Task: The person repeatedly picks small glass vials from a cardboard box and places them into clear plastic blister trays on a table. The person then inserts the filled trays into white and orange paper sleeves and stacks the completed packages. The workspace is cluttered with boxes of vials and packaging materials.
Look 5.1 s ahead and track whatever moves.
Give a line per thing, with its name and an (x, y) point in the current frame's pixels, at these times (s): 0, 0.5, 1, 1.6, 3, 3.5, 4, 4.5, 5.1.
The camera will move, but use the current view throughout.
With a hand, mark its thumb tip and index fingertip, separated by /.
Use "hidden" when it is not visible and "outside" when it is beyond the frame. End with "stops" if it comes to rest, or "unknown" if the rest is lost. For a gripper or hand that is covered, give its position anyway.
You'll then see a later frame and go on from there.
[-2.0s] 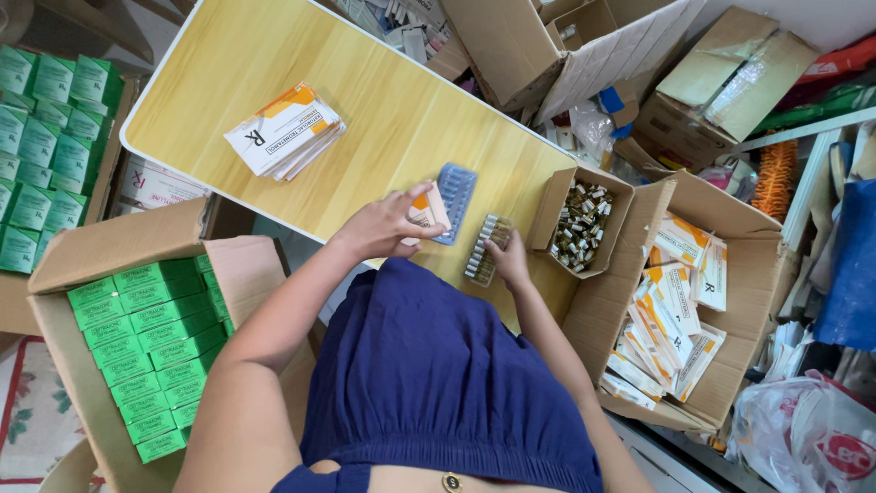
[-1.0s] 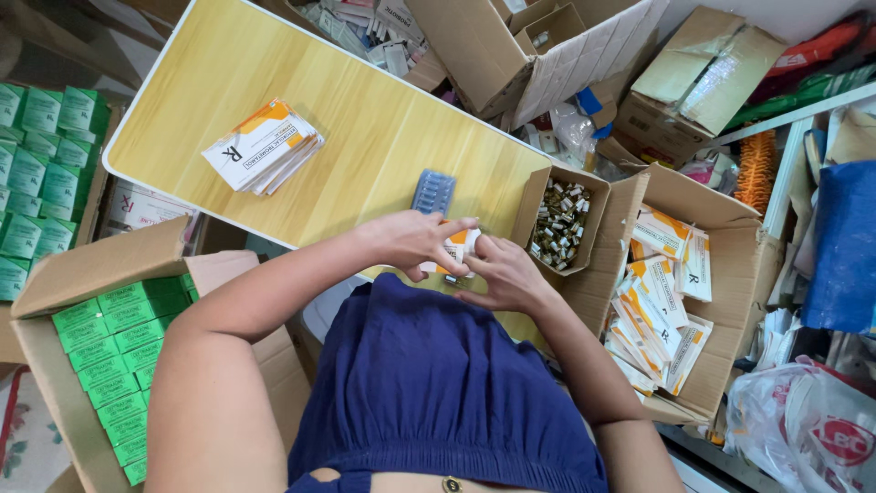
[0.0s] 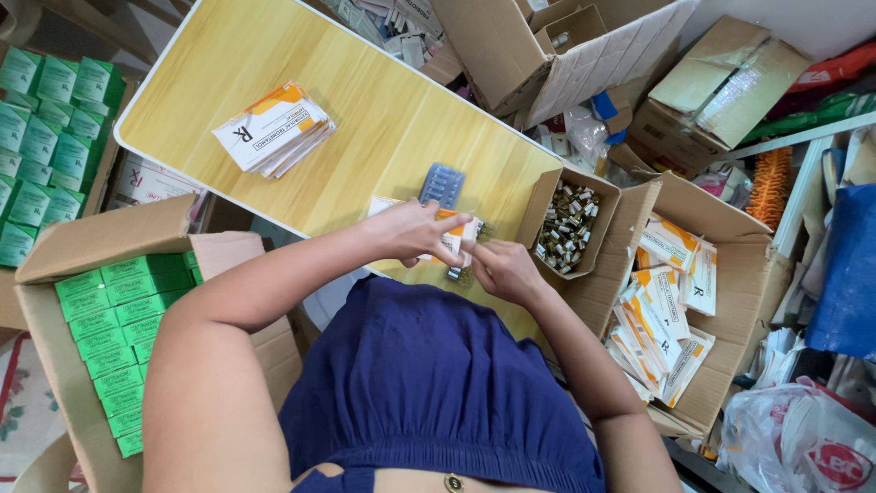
white and orange medicine carton: (424, 230) (427, 225) (377, 204) (362, 204) stops
clear tray full of vials: (460, 264) (460, 264) (460, 264) (460, 264) (460, 264) (460, 264) (460, 264) (478, 247) (498, 236)
folded white paper leaflet: hidden hidden (448, 198) (527, 197) (502, 238) (493, 259) (501, 249) (463, 273) (485, 264)
left hand: (413, 256)/(461, 265) (452, 240)/(468, 247) (397, 226)/(436, 223) (372, 235)/(401, 201) (484, 227)/(482, 226) (501, 242)/(494, 241) (484, 234)/(483, 236) (459, 273)/(446, 251) (441, 233)/(431, 225)
right hand: (479, 263)/(465, 248) (469, 230)/(477, 228) (507, 220)/(509, 222) (541, 207)/(545, 212) (515, 239)/(514, 232) (506, 236)/(509, 242) (531, 228)/(527, 241) (476, 255)/(489, 251) (492, 251)/(495, 242)

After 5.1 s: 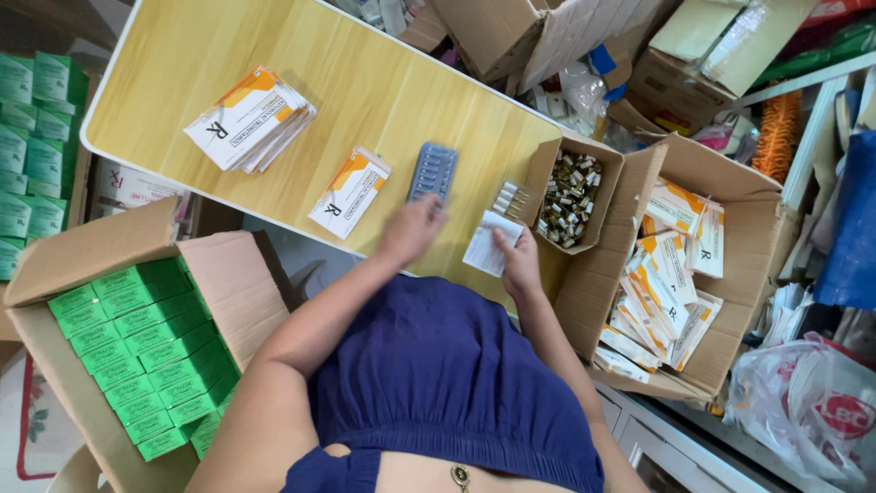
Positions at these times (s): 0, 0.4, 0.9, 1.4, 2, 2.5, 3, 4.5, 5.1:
white and orange medicine carton: (349, 193) (346, 189) (382, 214) (404, 226) (426, 227) (425, 227) (429, 228) (462, 220) (471, 221)
clear tray full of vials: (502, 222) (471, 195) (470, 176) (506, 191) (495, 197) (507, 200) (491, 210) hidden hidden
folded white paper leaflet: (491, 244) (468, 221) (457, 184) (478, 194) (492, 194) (496, 196) (484, 206) hidden hidden
left hand: (444, 216)/(433, 208) (379, 203)/(388, 172) (411, 232)/(436, 221) (435, 239)/(462, 236) (455, 242)/(480, 238) (457, 241)/(481, 238) (460, 244)/(486, 241) (471, 251)/(495, 212) (481, 250)/(487, 192)
right hand: (497, 230)/(500, 220) (471, 206)/(464, 196) (469, 172)/(467, 159) (486, 188)/(504, 173) (485, 197)/(481, 180) (512, 192)/(515, 186) (497, 203)/(500, 199) (506, 209)/(515, 196) (502, 217)/(507, 193)

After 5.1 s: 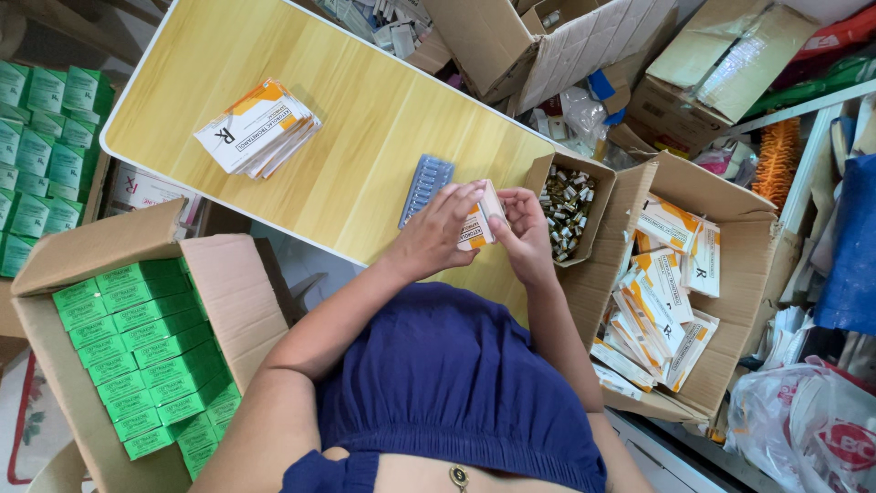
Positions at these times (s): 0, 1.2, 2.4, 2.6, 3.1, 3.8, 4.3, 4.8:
white and orange medicine carton: (465, 219) (372, 163) (243, 119) stops
bluish stack of empty plastic trays: (426, 190) (426, 190) (435, 179) (438, 182) (465, 204) (470, 210) (512, 218) (512, 218)
clear plastic blister tray: hidden hidden hidden hidden hidden (411, 174) (497, 199) (488, 206)
left hand: (475, 249)/(480, 189) (389, 185)/(365, 122) (443, 218)/(432, 195) (441, 220)/(434, 206) (446, 217)/(442, 213) (397, 175)/(403, 173) (491, 219)/(497, 190) (477, 201)/(480, 185)
right hand: (495, 218)/(501, 195) (436, 216)/(445, 176) (451, 214)/(450, 217) (456, 215)/(446, 217) (454, 216)/(486, 197) (452, 242)/(473, 195) (491, 239)/(500, 217) (558, 231)/(566, 228)

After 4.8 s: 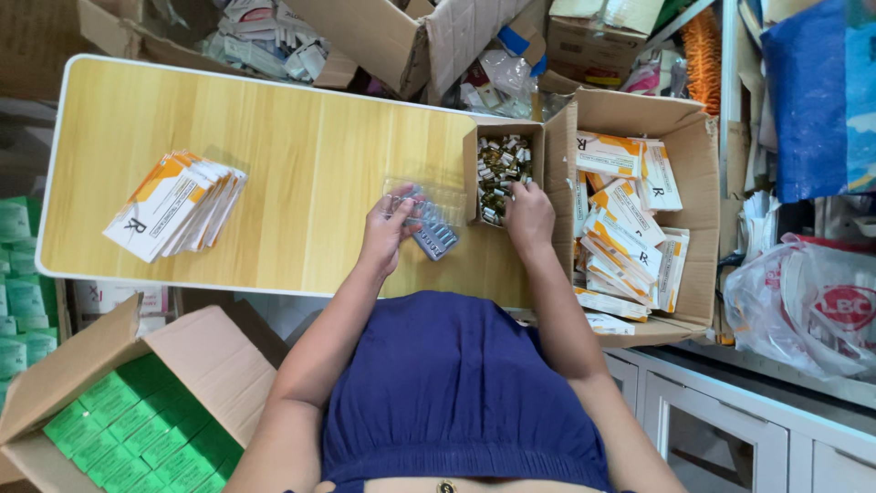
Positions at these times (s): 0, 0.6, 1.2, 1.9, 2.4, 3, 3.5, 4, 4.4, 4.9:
clear plastic blister tray: (423, 200) (442, 191) (468, 186) (433, 184) (435, 187) (452, 189) (444, 191) stops
left hand: (410, 200)/(410, 182) (419, 195)/(409, 182) (413, 188)/(445, 179) (388, 189)/(401, 180) (394, 190)/(406, 177) (429, 199)/(428, 178) (419, 200)/(414, 185) (410, 194)/(413, 184) (434, 202)/(428, 186) (428, 207)/(419, 189)
right hand: (503, 198)/(509, 192) (455, 207)/(457, 196) (436, 225)/(436, 212) (499, 194)/(498, 190) (513, 198)/(507, 195) (436, 215)/(436, 203) (503, 187)/(494, 180) (493, 182)/(496, 178) (442, 226)/(438, 217) (439, 231)/(431, 219)

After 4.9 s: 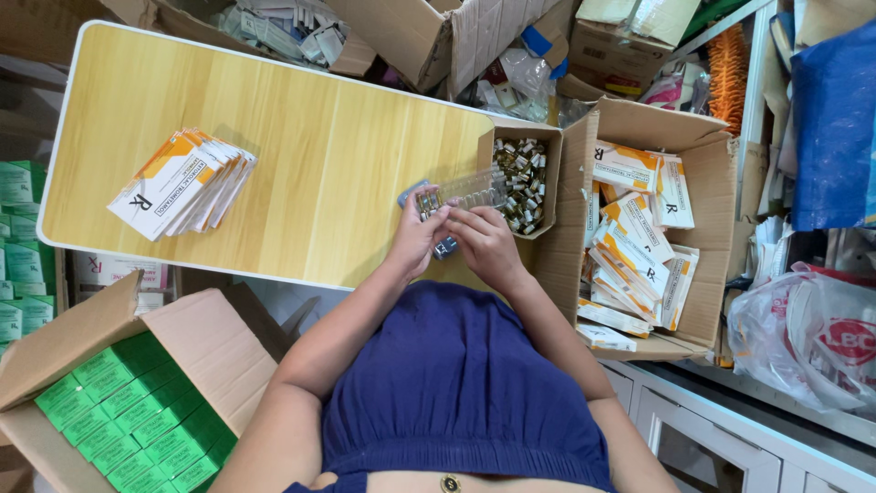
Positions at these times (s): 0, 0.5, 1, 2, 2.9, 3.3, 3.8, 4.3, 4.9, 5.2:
clear plastic blister tray: (461, 194) (454, 190) (455, 194) (451, 199) (451, 202) (382, 182) (441, 188) (453, 191) (465, 187) (438, 194)
small amber glass vial: hidden (411, 199) (416, 203) (412, 204) (414, 202) (352, 195) (404, 194) (420, 197) (420, 189) (393, 195)
small amber glass vial: hidden (419, 196) (425, 201) (420, 202) (422, 202) (360, 191) (413, 193) (430, 196) (429, 190) (404, 195)
small amber glass vial: hidden (428, 193) (433, 198) (429, 202) (431, 202) (368, 188) (421, 191) (438, 195) (439, 190) (414, 197)
small amber glass vial: hidden hidden hidden (437, 201) (439, 202) (375, 185) (428, 189) (447, 193) (449, 190) (423, 197)
small amber glass vial: hidden hidden hidden hidden (449, 202) (382, 182) (436, 189) (455, 191) (459, 191) (435, 198)
small amber glass vial: hidden hidden hidden hidden hidden hidden hidden (463, 191) (470, 191) (444, 197)
left hand: (443, 207)/(435, 188) (431, 201)/(425, 183) (438, 205)/(435, 187) (444, 212)/(431, 193) (449, 213)/(431, 192) (382, 191)/(361, 185) (434, 199)/(415, 177) (456, 201)/(437, 184) (437, 202)/(439, 167) (449, 207)/(437, 169)
right hand: (454, 233)/(447, 221) (529, 197)/(526, 197) (513, 187)/(515, 174) (526, 169)/(520, 163) (469, 198)/(467, 182) (516, 165)/(512, 164) (479, 184)/(486, 169) (464, 202)/(466, 194) (498, 194)/(510, 176) (481, 201)/(486, 190)

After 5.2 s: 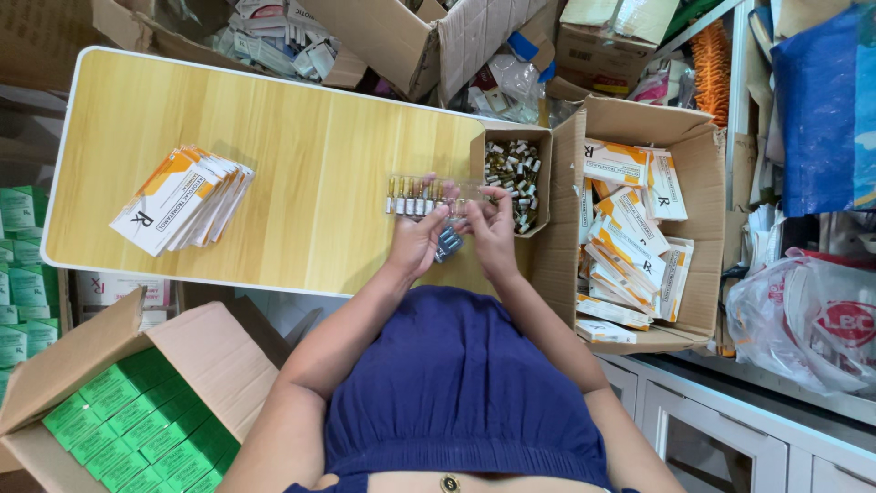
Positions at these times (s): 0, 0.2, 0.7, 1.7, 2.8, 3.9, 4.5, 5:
clear plastic blister tray: (433, 197) (420, 194) (413, 190) (422, 184) (420, 186) (420, 186) (408, 180) (412, 185)
small amber glass vial: (389, 200) (376, 197) (372, 197) (379, 190) (379, 194) (379, 193) (368, 185) (371, 192)
small amber glass vial: (400, 200) (387, 197) (383, 196) (390, 189) (390, 194) (389, 193) stops
small amber glass vial: (409, 201) (396, 198) (393, 196) (400, 190) (400, 193) (399, 193) (389, 184) (392, 190)
small amber glass vial: (419, 201) (406, 198) (401, 195) (410, 189) (409, 193) (408, 193) (399, 183) (401, 189)
small amber glass vial: (430, 201) (415, 198) (411, 193) (418, 187) (418, 191) (418, 191) (407, 182) (409, 188)
small amber glass vial: (439, 200) (425, 195) (420, 188) (428, 183) (427, 185) (427, 186) (417, 180) (418, 183)
left hand: (444, 210)/(431, 173) (432, 208)/(418, 176) (423, 196)/(409, 167) (427, 192)/(417, 164) (426, 192)/(414, 164) (426, 194)/(417, 167) (416, 186)/(405, 161) (418, 192)/(406, 166)
right hand: (476, 203)/(481, 192) (503, 173)/(502, 169) (492, 171)/(496, 161) (504, 168)/(507, 161) (476, 189)/(474, 176) (469, 205)/(453, 189) (494, 179)/(492, 159) (503, 164)/(505, 161)

